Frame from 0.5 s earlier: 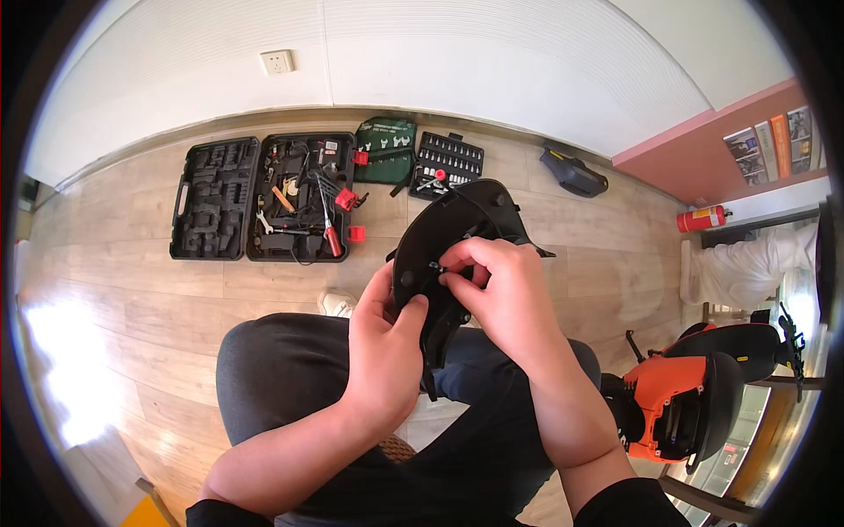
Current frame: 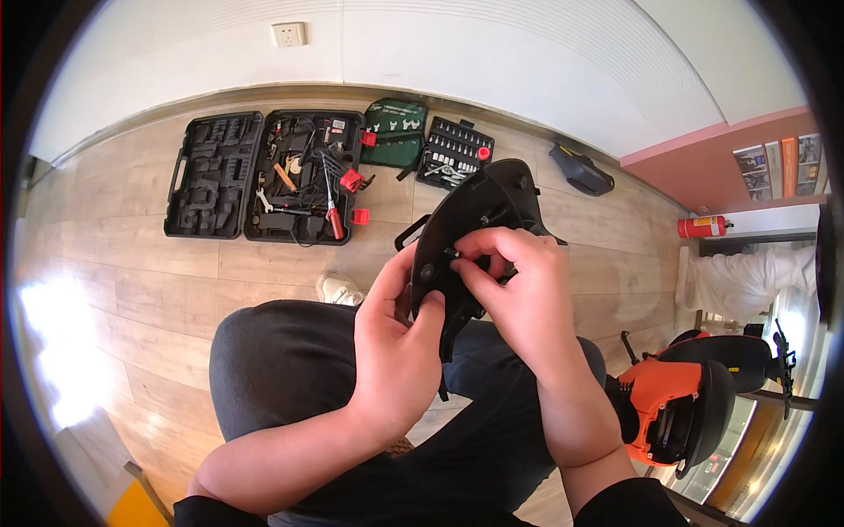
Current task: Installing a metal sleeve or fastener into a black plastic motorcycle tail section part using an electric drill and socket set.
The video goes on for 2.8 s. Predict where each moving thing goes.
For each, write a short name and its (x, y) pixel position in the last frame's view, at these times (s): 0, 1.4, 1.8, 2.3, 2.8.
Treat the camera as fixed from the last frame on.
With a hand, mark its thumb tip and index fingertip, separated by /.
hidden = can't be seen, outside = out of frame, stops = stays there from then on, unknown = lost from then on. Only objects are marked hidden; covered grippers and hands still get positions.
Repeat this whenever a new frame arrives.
black plastic motorcycle tail section: (468, 244) (495, 239) (497, 244) (492, 244) (489, 246)
small metal fastener: (452, 253) (479, 252) (482, 257) (477, 252) (473, 255)
left hand: (438, 294)/(431, 242) (456, 298)/(453, 247) (458, 297)/(451, 243) (455, 296)/(451, 242) (451, 294)/(448, 242)
right hand: (461, 266)/(465, 253) (489, 263)/(501, 249) (494, 266)/(500, 254) (485, 270)/(496, 245) (483, 276)/(504, 268)

